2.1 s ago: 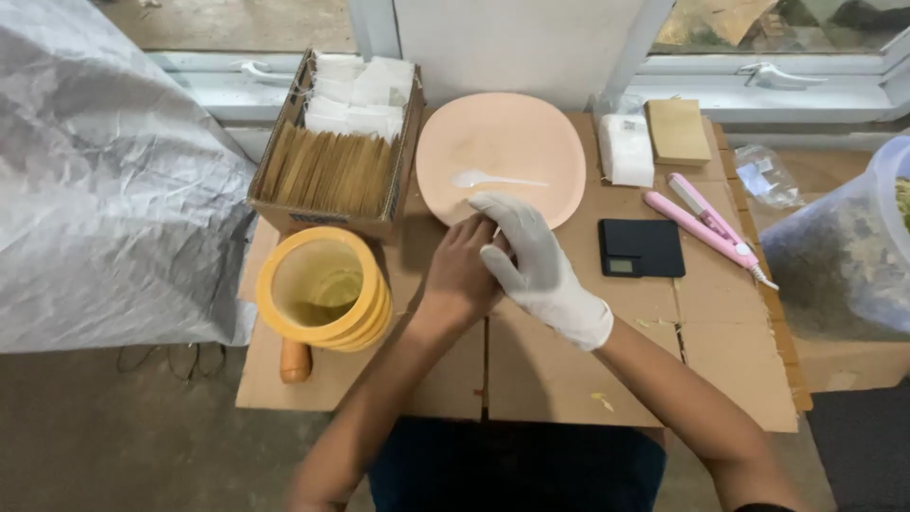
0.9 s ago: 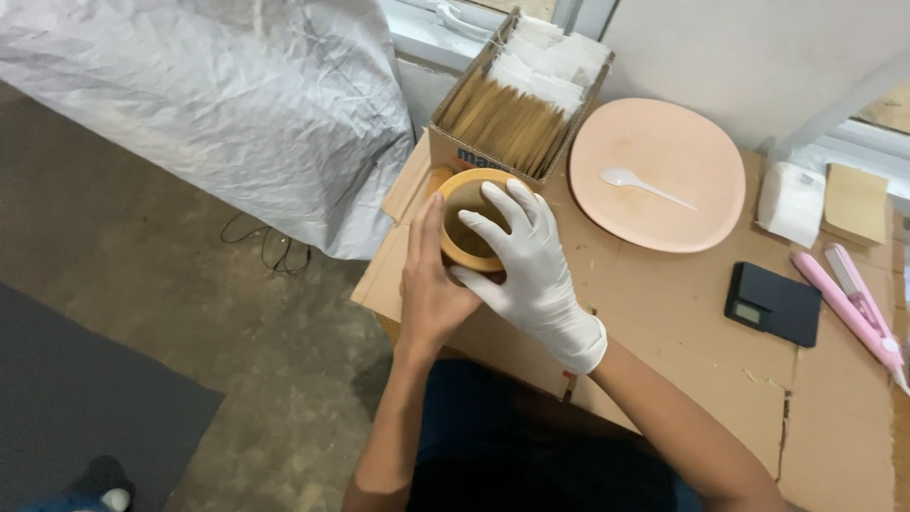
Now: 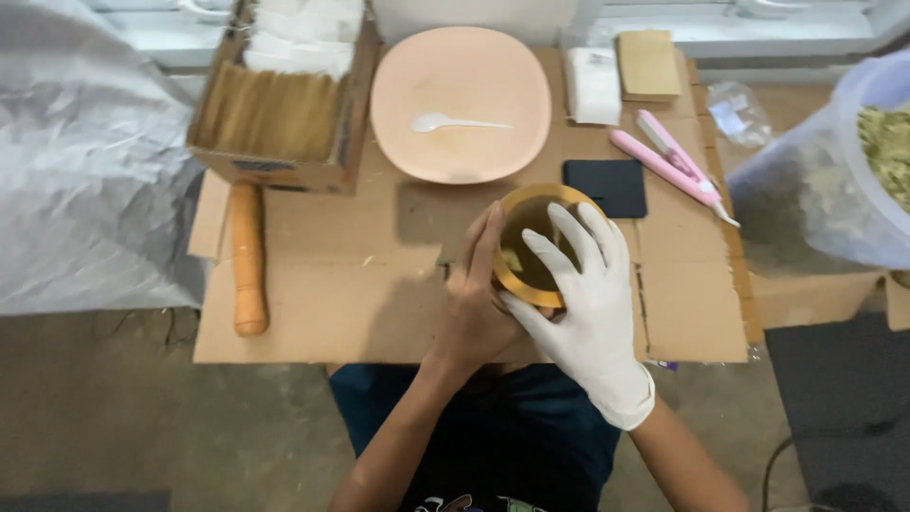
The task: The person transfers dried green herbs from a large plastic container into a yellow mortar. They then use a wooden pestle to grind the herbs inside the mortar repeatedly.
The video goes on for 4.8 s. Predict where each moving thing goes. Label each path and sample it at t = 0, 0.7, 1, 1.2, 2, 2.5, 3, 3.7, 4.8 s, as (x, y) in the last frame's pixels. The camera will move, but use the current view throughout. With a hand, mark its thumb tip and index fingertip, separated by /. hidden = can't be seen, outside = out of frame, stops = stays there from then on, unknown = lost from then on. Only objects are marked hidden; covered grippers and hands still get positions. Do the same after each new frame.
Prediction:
yellow wooden mortar: (549, 247) (645, 269) (654, 275) (641, 272) (687, 258) (680, 265) (695, 263) stops
left hand: (559, 301)/(501, 209) (649, 323)/(622, 222) (650, 325)/(625, 228) (637, 327)/(609, 227) (668, 310)/(657, 202) (691, 319)/(645, 193) (714, 313)/(697, 203) (707, 311)/(688, 200) (707, 313)/(689, 202)
right hand: (500, 285)/(524, 233) (594, 297)/(640, 249) (602, 296)/(656, 246) (588, 295)/(641, 245) (637, 271)/(699, 225) (746, 276)/(810, 216) (808, 178)/(823, 136) (800, 205)/(801, 187) (852, 167)/(843, 154)

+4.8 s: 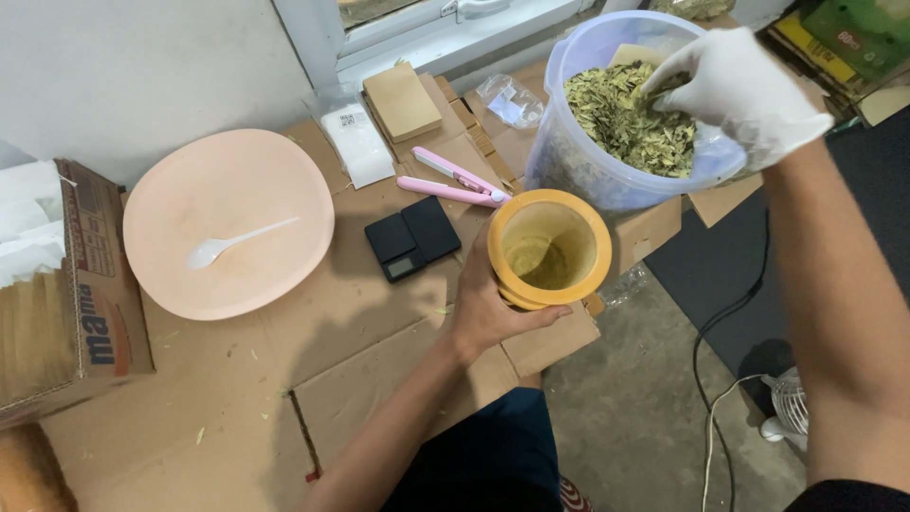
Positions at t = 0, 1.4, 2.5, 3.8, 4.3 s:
handful of dried green herbs: (665, 91) (528, 265) (531, 257) stops
handful of dried green herbs: hidden hidden hidden (681, 109) (699, 94)
right hand: (651, 108)/(640, 97) (537, 246)/(512, 248) (670, 140)/(684, 125) (684, 121)/(681, 93) (691, 99)/(685, 86)

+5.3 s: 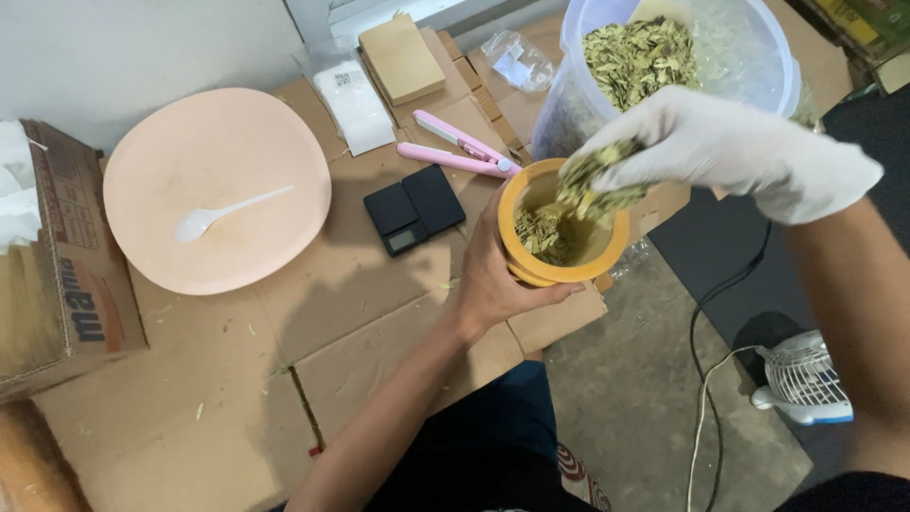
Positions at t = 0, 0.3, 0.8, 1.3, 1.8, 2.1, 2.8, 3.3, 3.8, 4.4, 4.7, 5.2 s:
handful of dried green herbs: (599, 181) (539, 231) (548, 233) stops
right hand: (599, 190)/(566, 172) (542, 227)/(515, 213) (587, 194)/(542, 192) (625, 116)/(613, 119) (639, 141)/(628, 144) (604, 170)/(613, 186) (620, 161)/(617, 170) (638, 157)/(628, 159) (613, 151)/(617, 150) (634, 133)/(626, 128) (643, 138)/(629, 132) (665, 138)/(650, 111)

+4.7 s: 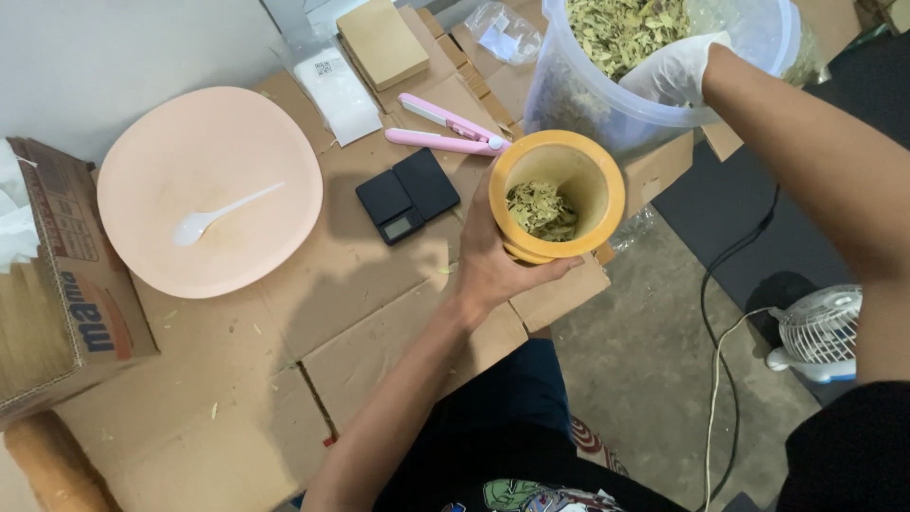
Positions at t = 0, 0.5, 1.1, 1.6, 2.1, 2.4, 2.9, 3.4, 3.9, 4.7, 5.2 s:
yellow wooden mortar: (556, 198) (556, 198) (558, 197) (556, 196) (553, 189) (549, 190) (542, 191) (538, 193) (535, 208) (472, 281) (479, 280)
handful of dried green herbs: hidden (665, 71) (684, 42) (675, 32) (646, 49) (580, 168) (541, 210) (542, 211) (350, 267) stops
left hand: (577, 259)/(497, 155) (580, 256)/(505, 158) (578, 257)/(504, 159) (578, 258)/(505, 159) (576, 256)/(506, 157) (579, 256)/(504, 154) (571, 265)/(512, 156) (576, 257)/(498, 152) (576, 261)/(493, 153) (531, 315)/(432, 211) (512, 310)/(409, 208)
right hand: (636, 102)/(622, 96) (658, 99)/(642, 72) (674, 60)/(654, 29) (668, 41)/(640, 12) (648, 48)/(603, 40) (566, 165)/(528, 162) (537, 209)/(515, 188) (564, 221)/(538, 212) (552, 202)/(541, 192) (475, 275)/(469, 246) (528, 310)/(557, 204)

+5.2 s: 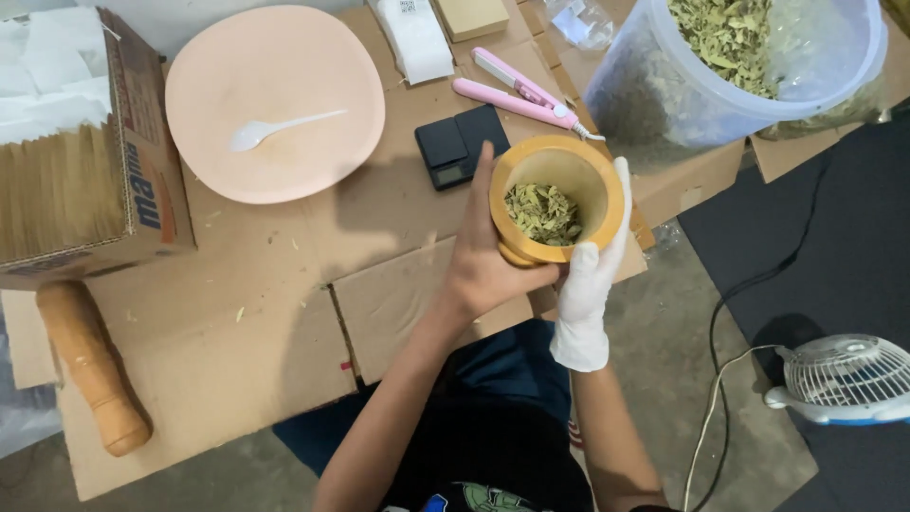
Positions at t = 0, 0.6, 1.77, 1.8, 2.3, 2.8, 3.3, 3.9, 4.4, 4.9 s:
yellow wooden mortar: (555, 202) (330, 246) (219, 294) (222, 294) (175, 336) (175, 336) (175, 336) (331, 248) (341, 240) (373, 249)
wooden pestle: (92, 367) (92, 367) (92, 367) (92, 367) (92, 367) (119, 425) (229, 393) (297, 164) (297, 208) (287, 210)
left hand: (557, 264)/(479, 142) (416, 275)/(264, 193) (347, 305)/(176, 246) (348, 305)/(178, 245) (147, 409)/(21, 397) (105, 495)/(49, 487) (168, 488)/(67, 413) (273, 155)/(311, 130) (287, 170)/(309, 149) (314, 186)/(332, 186)
right hand: (588, 250)/(627, 161) (396, 254)/(427, 155) (303, 318)/(345, 187) (303, 323)/(347, 185) (338, 365)/(385, 217) (343, 361)/(366, 253) (87, 459)/outside (207, 105)/(196, 85) (225, 196)/(266, 224) (187, 201)/(236, 225)

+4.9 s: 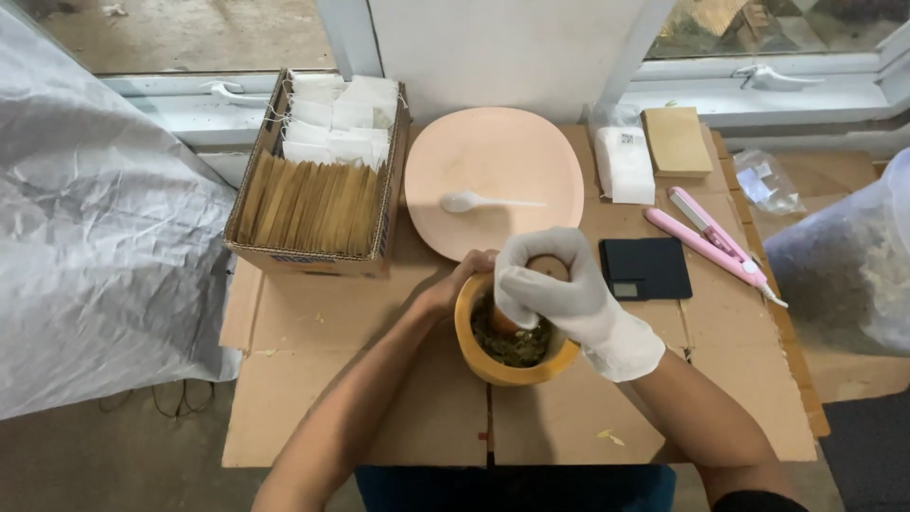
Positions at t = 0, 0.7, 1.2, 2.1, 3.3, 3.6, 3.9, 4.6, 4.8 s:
wooden pestle: (526, 294) (539, 294) (521, 302) (522, 314) (511, 302) (530, 291) (528, 307) (515, 326) (527, 321)
left hand: (493, 258)/(506, 263) (499, 233)/(549, 276) (491, 230)/(537, 272) (505, 234)/(547, 270) stops
right hand: (488, 273)/(510, 303) (533, 262)/(545, 304) (507, 269)/(530, 321) (521, 285)/(533, 326) (501, 272)/(514, 309) (527, 260)/(533, 293) (537, 274)/(540, 316) (512, 293)/(523, 330) (529, 284)/(540, 327)

